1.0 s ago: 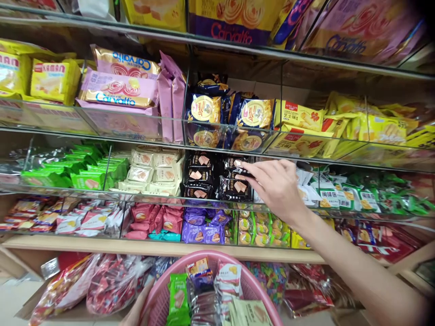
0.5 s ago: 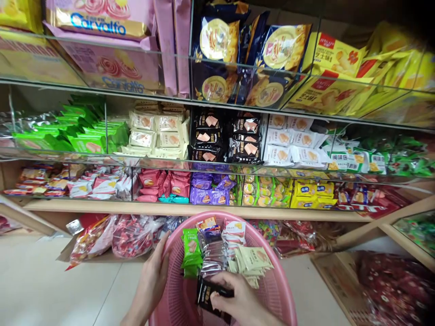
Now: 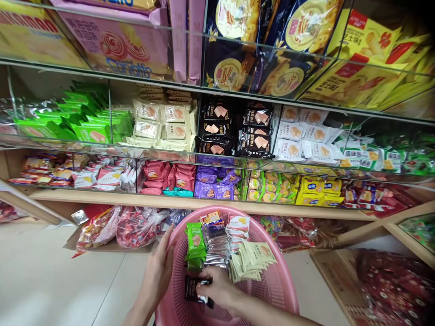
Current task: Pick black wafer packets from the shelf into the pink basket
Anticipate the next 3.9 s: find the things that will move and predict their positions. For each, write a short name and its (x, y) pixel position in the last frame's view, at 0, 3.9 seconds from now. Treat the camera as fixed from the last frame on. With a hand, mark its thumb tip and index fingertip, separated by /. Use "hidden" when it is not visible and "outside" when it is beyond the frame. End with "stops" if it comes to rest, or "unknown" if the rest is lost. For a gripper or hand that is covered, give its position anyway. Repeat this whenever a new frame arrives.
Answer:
right hand: (199, 291)/(196, 281) (266, 167)/(262, 145)

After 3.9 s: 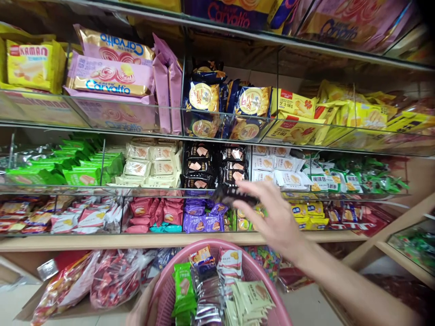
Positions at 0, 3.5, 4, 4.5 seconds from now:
black wafer packet: hidden (233, 167) (235, 166) (219, 263)
right hand: (239, 205)/(233, 187) (234, 176)/(236, 174) (235, 175)/(232, 164) (224, 269)/(219, 250)

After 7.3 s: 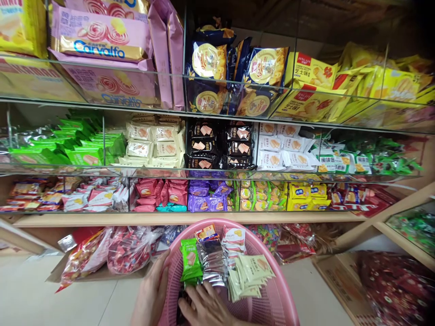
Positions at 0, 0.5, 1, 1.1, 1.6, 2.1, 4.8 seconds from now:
right hand: (184, 312)/(183, 301) (183, 319)/(186, 295) (188, 307)/(188, 298) (189, 311)/(188, 299) (190, 303)/(190, 292) (188, 304)/(187, 287) (246, 183)/(247, 183)

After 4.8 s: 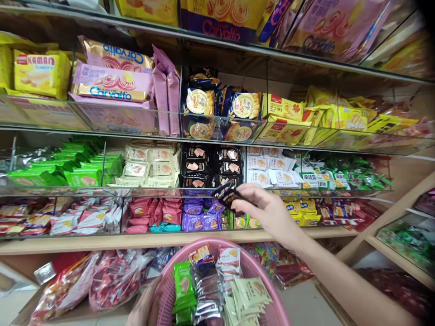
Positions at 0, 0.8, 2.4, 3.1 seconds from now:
black wafer packet: (228, 194) outside outside outside
right hand: (236, 203)/(237, 203) outside outside outside

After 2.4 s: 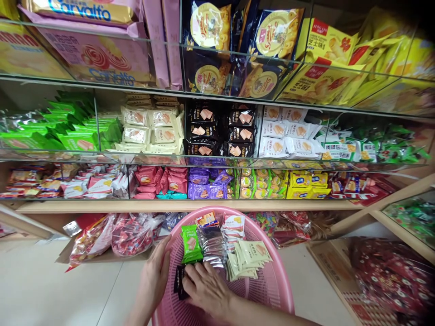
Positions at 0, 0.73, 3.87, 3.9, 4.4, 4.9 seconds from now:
black wafer packet: (241, 117) (241, 117) (241, 117) (241, 117) (245, 116) (222, 224)
left hand: (169, 251)/(171, 237) (173, 258)/(174, 246) unknown
right hand: (183, 300)/(184, 281) (213, 297)/(211, 274) (244, 124)/(240, 109) (244, 124)/(241, 109) (250, 125)/(249, 106) (232, 235)/(227, 219)

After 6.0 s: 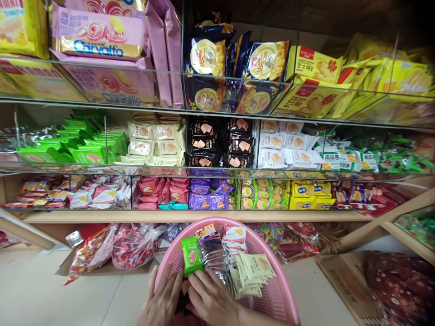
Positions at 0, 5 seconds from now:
right hand: (187, 305)/(187, 289) (201, 127)/(205, 130)

